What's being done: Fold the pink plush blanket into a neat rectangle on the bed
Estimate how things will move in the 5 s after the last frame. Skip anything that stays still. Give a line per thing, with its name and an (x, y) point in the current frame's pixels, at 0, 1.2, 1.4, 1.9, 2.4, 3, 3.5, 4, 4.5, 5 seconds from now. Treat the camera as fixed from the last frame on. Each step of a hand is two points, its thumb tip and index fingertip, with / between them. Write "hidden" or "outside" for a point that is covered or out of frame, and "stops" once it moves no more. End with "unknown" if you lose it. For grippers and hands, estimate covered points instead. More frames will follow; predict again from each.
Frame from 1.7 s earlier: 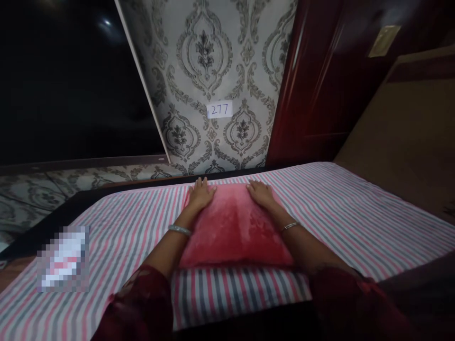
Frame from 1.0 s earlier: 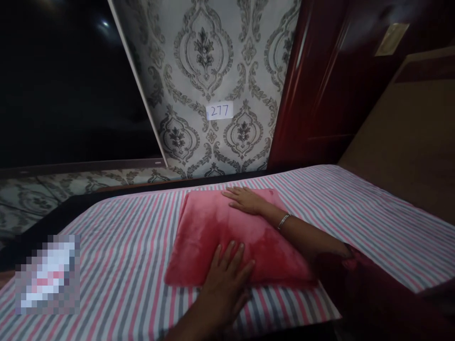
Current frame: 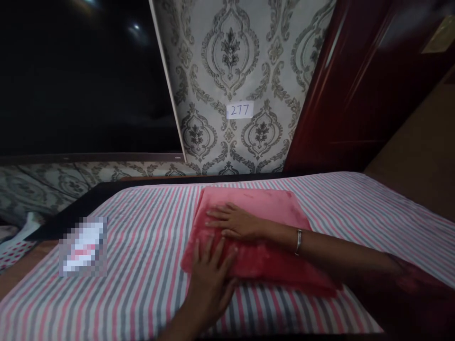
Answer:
left hand: (232, 276)/(240, 252) (221, 279)/(226, 250) (225, 283)/(226, 251) (223, 279)/(226, 251) (242, 279)/(251, 252) (289, 290)/(301, 258) (292, 290)/(303, 258) (265, 267)/(269, 244) (261, 272)/(268, 244) (250, 229)/(260, 218)
right hand: (220, 234)/(206, 223) (207, 236)/(193, 228) (202, 221)/(193, 214) (204, 194)/(200, 188) (245, 237)/(232, 220) (266, 198)/(260, 189) (272, 186)/(269, 179) (259, 226)/(248, 211) (256, 224)/(248, 208) (232, 255)/(220, 240)

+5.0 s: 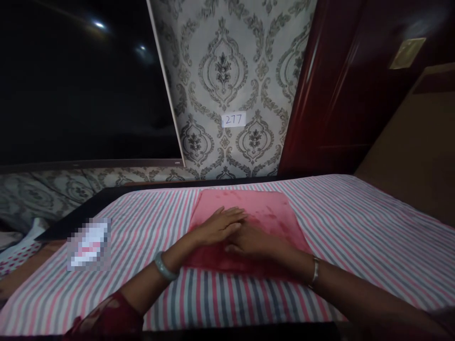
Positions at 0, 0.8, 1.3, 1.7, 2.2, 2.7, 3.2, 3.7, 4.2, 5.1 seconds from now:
left hand: (240, 225)/(250, 216) (228, 201)/(231, 192) (246, 201)/(250, 191) (265, 216)/(273, 204) (262, 192)/(263, 186) (285, 207)/(292, 201) (277, 190)/(277, 188) (260, 199)/(267, 199) (250, 213)/(257, 204) (224, 271)/(232, 246)
right hand: (225, 250)/(214, 237) (217, 258)/(205, 238) (233, 254)/(224, 232) (247, 266)/(236, 240) (249, 265)/(238, 237) (260, 258)/(250, 235) (261, 257)/(250, 234) (258, 252)/(247, 232) (237, 261)/(228, 237) (232, 228)/(222, 220)

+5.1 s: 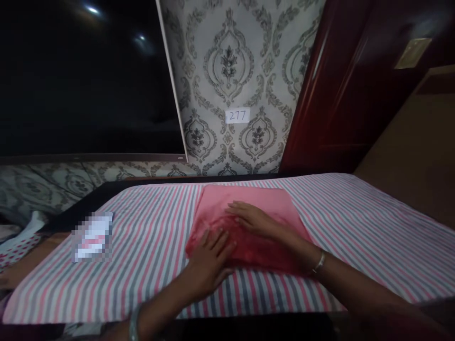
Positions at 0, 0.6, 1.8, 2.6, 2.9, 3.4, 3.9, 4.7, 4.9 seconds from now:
left hand: (227, 261)/(234, 238) (232, 271)/(230, 242) (262, 275)/(267, 243) (273, 268)/(277, 240) (304, 289)/(304, 252) (299, 287)/(304, 253) (283, 234)/(292, 221) (279, 208)/(285, 202) (279, 209)/(286, 202)
right hand: (234, 221)/(224, 213) (209, 196)/(204, 189) unknown

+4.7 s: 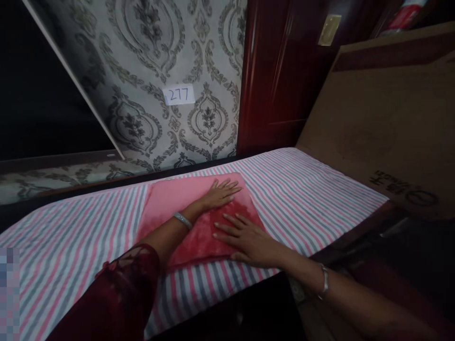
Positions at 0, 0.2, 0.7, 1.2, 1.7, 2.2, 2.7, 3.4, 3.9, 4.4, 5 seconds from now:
pink plush blanket: (200, 220) (200, 220) (200, 220) (200, 220) (200, 220) (200, 220) (200, 220) (200, 220) (200, 220) (202, 220) (189, 212)
left hand: (235, 196)/(241, 188) (235, 197)/(242, 188) (248, 243)/(257, 217) (199, 207)/(213, 201) (188, 204)/(196, 195) (181, 203)/(186, 190) (184, 253)/(180, 229) (144, 274)/(144, 249) (139, 267)/(154, 244) (135, 267)/(149, 247) (101, 217)/(105, 202)
right hand: (228, 259)/(212, 235) (236, 280)/(217, 255) (251, 196)/(240, 187) (206, 207)/(195, 201) (176, 260)/(162, 241) (181, 218)/(170, 207) (168, 215)/(163, 202) (222, 199)/(215, 186) (259, 237)/(261, 210) (262, 245)/(253, 224) (262, 204)/(259, 188)

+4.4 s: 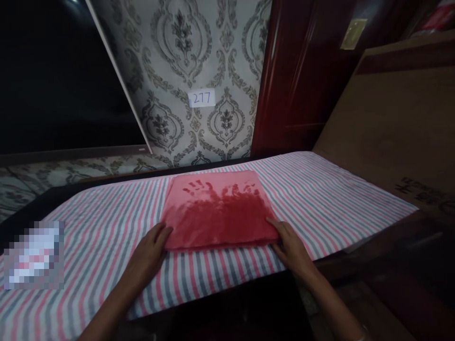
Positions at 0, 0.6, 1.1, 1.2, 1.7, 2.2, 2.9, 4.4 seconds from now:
pink plush blanket: (219, 209) (214, 194) (211, 219) (213, 224) (213, 221) stops
left hand: (159, 245)/(171, 229) (142, 194)/(144, 183) (169, 170)/(164, 175) (175, 179)/(170, 187) (176, 185)/(172, 187) (200, 177)/(197, 171) (211, 188)/(206, 181) (204, 200)/(198, 184)
right hand: (275, 240)/(267, 218) (277, 197)/(275, 182) (251, 163)/(251, 174) (248, 170)/(245, 182) (243, 181)/(245, 176) (226, 174)/(224, 168) (222, 184)/(223, 182) (229, 197)/(229, 184)

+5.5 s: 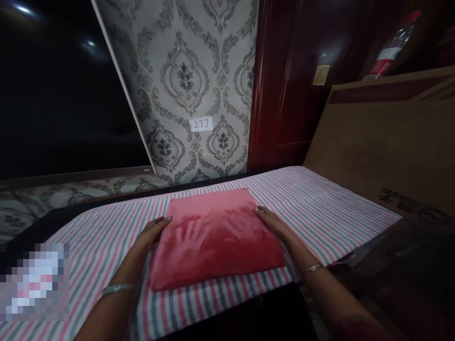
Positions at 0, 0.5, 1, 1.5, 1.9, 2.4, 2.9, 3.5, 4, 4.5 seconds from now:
pink plush blanket: (215, 237) (215, 231) (214, 209) (212, 228) stops
left hand: (174, 216)/(172, 219) (179, 204)/(179, 205) (164, 224)/(163, 218) (186, 240)/(182, 219) (186, 248)/(181, 227) (219, 258)/(224, 232) (216, 269)/(222, 244) (219, 271)/(222, 245) (203, 279)/(200, 248) (207, 276)/(205, 251)
right hand: (254, 208)/(253, 206) (242, 198)/(244, 198) (262, 203)/(258, 207) (236, 229)/(236, 208) (234, 238)/(235, 218) (217, 212)/(208, 204) (204, 212)/(198, 203) (207, 197)/(205, 190) (182, 232)/(169, 224) (183, 207)/(178, 200)

